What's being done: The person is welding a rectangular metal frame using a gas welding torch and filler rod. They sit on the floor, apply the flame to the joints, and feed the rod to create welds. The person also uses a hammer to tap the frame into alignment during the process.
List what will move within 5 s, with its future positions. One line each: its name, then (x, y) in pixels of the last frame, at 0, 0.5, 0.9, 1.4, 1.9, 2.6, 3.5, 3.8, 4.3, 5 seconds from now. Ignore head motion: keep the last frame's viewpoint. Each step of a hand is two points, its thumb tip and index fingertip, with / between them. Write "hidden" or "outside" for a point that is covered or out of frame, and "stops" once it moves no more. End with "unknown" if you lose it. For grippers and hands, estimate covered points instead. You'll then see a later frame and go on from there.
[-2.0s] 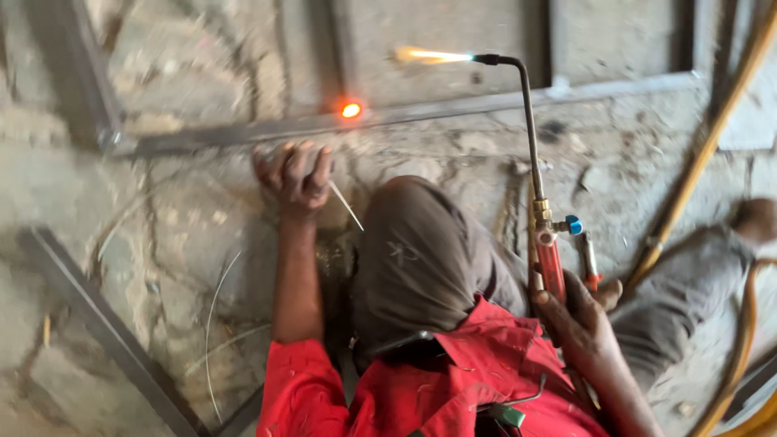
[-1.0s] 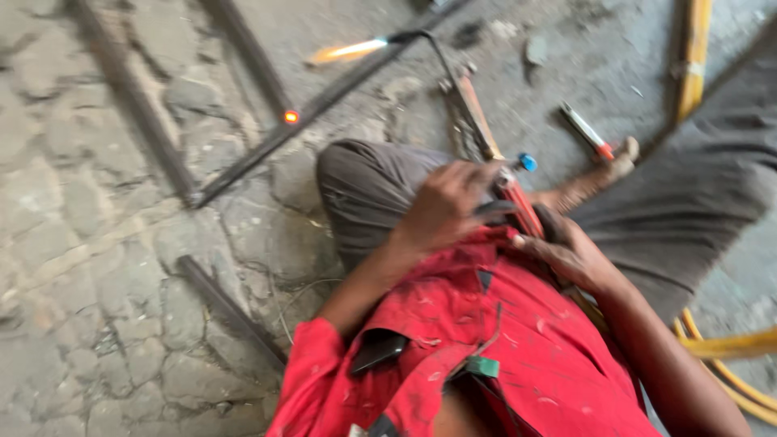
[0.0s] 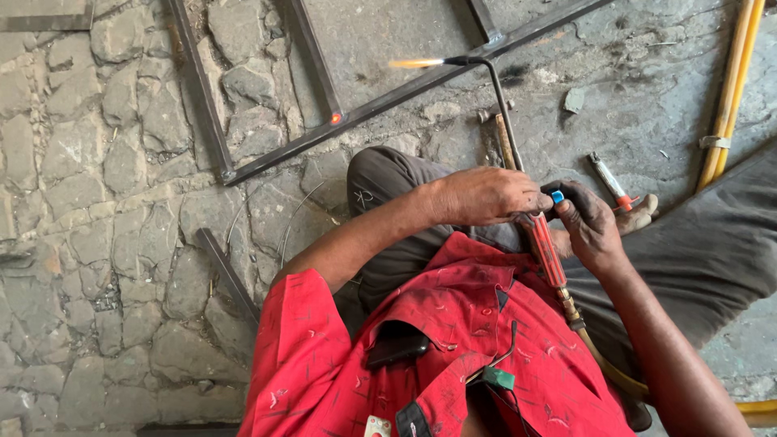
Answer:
gas welding torch with red handle: (532, 216) (526, 217) (556, 211) (567, 226) (555, 217) stops
rectangular metal frame with crossbars: (323, 79) (323, 79) (323, 79) (323, 79) (323, 79) (297, 130) outside outside (421, 105) (273, 77)
left hand: (527, 218)/(548, 207) (525, 219)/(537, 214) (555, 222)/(557, 196) (570, 223)/(596, 214) (273, 183)/(243, 170) (287, 229)/(267, 220) (561, 111)/(530, 103) (390, 44)/(377, 55) (326, 57)/(312, 97) (329, 215)/(315, 220)
right hand: (557, 201)/(549, 192) (556, 203)/(537, 208) (560, 232)/(549, 225) (568, 247)/(562, 238) (625, 230)/(620, 227) (676, 246)/(665, 236) (381, 190)/(396, 145) (469, 174)/(495, 146) (565, 159)/(619, 65) (597, 133)/(574, 85)

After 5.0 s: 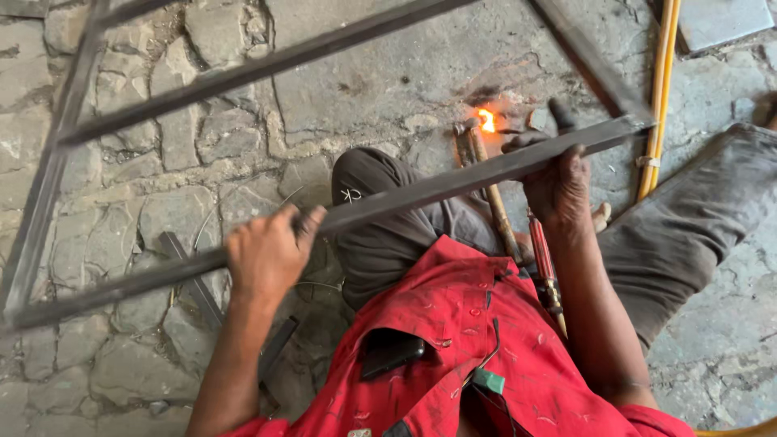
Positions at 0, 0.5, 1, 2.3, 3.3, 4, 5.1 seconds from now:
rectangular metal frame with crossbars: (279, 63) (258, 158) (267, 178) (307, 209) (358, 219) (359, 160) (369, 113)
wooden-handled ball-peen hammer: (494, 200) (494, 200) (494, 200) (494, 200) (494, 200) (494, 200) (481, 184)
left hand: (316, 215)/(296, 221) (425, 226)/(394, 216) (416, 158)/(403, 135) (259, 288)/(245, 268) (233, 266)/(245, 258) (280, 179)/(283, 161) (329, 75)/(334, 95)
right hand: (579, 149)/(555, 106) (493, 165)/(469, 177) (400, 261)/(392, 250) (470, 197)/(468, 200) (516, 170)/(518, 173) (633, 151)/(651, 142) (493, 222)/(500, 200)

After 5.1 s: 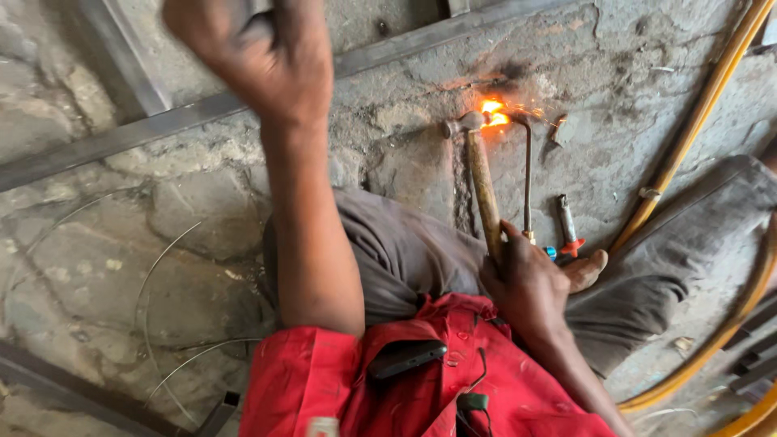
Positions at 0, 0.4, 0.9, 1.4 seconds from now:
rectangular metal frame with crossbars: (352, 61) (332, 16) (358, 1) hidden
wooden-handled ball-peen hammer: (483, 194) (658, 31) (662, 79) (711, 131)
left hand: outside/(285, 16) outside outside unknown
right hand: (489, 262)/(503, 228) (587, 166)/(612, 146) (579, 120)/(583, 105) (579, 134)/(593, 92)

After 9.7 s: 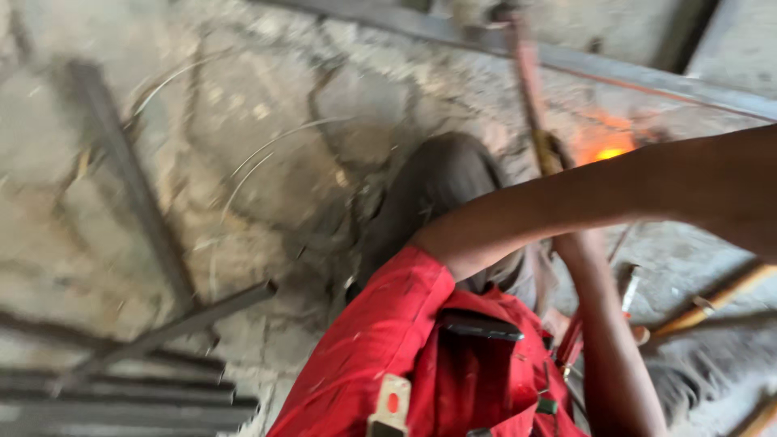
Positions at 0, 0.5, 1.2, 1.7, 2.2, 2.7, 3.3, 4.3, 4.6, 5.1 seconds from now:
gas welding torch with red handle: (575, 325) (575, 325) (613, 346) (643, 368) (644, 402) (644, 406) (615, 388) (605, 385) (609, 389) (630, 392)
wooden-handled ball-peen hammer: (532, 97) (565, 211) stops
thin filler rod: (289, 132) (289, 132) hidden hidden (616, 358) (609, 347) (614, 307) (598, 300) (606, 309) (599, 335)
right hand: (548, 203)/(549, 189) (568, 297)/(608, 287) (556, 340)/(541, 331) (555, 347)/(568, 325) (552, 349)/(557, 327) (556, 363)/(584, 325) (543, 346)/(569, 317) (546, 349)/(566, 324) (543, 348)/(564, 320) (540, 349)/(572, 314)

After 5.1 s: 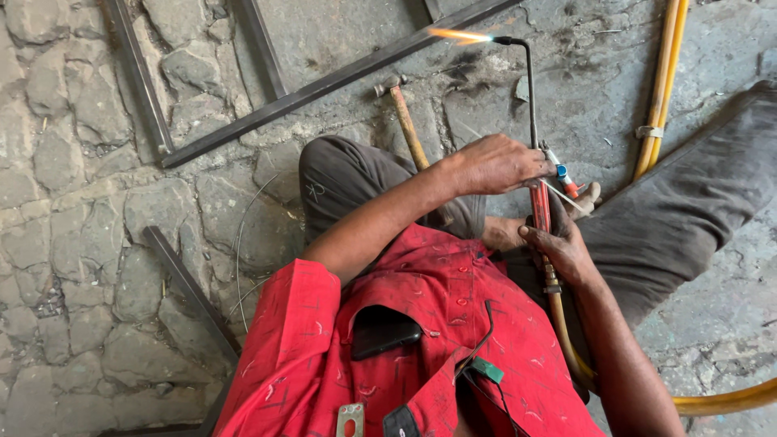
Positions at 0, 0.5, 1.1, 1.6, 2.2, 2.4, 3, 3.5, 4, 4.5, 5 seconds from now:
gas welding torch with red handle: (538, 186) (545, 187) (540, 195) (538, 202) (535, 204) (536, 186) (528, 118) (534, 111) (532, 111) (532, 109) (516, 127)
thin filler rod: (534, 177) (536, 174) (552, 180) (542, 166) (537, 162) (568, 150) (526, 131) (515, 123) (513, 122) (513, 120) hidden
left hand: (538, 182)/(550, 170) (540, 177)/(548, 167) (563, 203)/(542, 164) (559, 182)/(548, 170) (559, 181)/(546, 168) (563, 162)/(542, 150) (517, 125)/(540, 107) (515, 118)/(530, 99) (514, 120)/(528, 100) (512, 121)/(526, 101) (453, 87)/(454, 74)
right hand: (524, 232)/(539, 187) (528, 233)/(547, 187) (525, 235)/(540, 196) (522, 241)/(541, 196) (521, 237)/(538, 193) (527, 225)/(541, 185) (541, 163)/(550, 146) (550, 154)/(563, 145) (546, 154)/(563, 142) (550, 154)/(564, 139) (523, 159)/(540, 157)

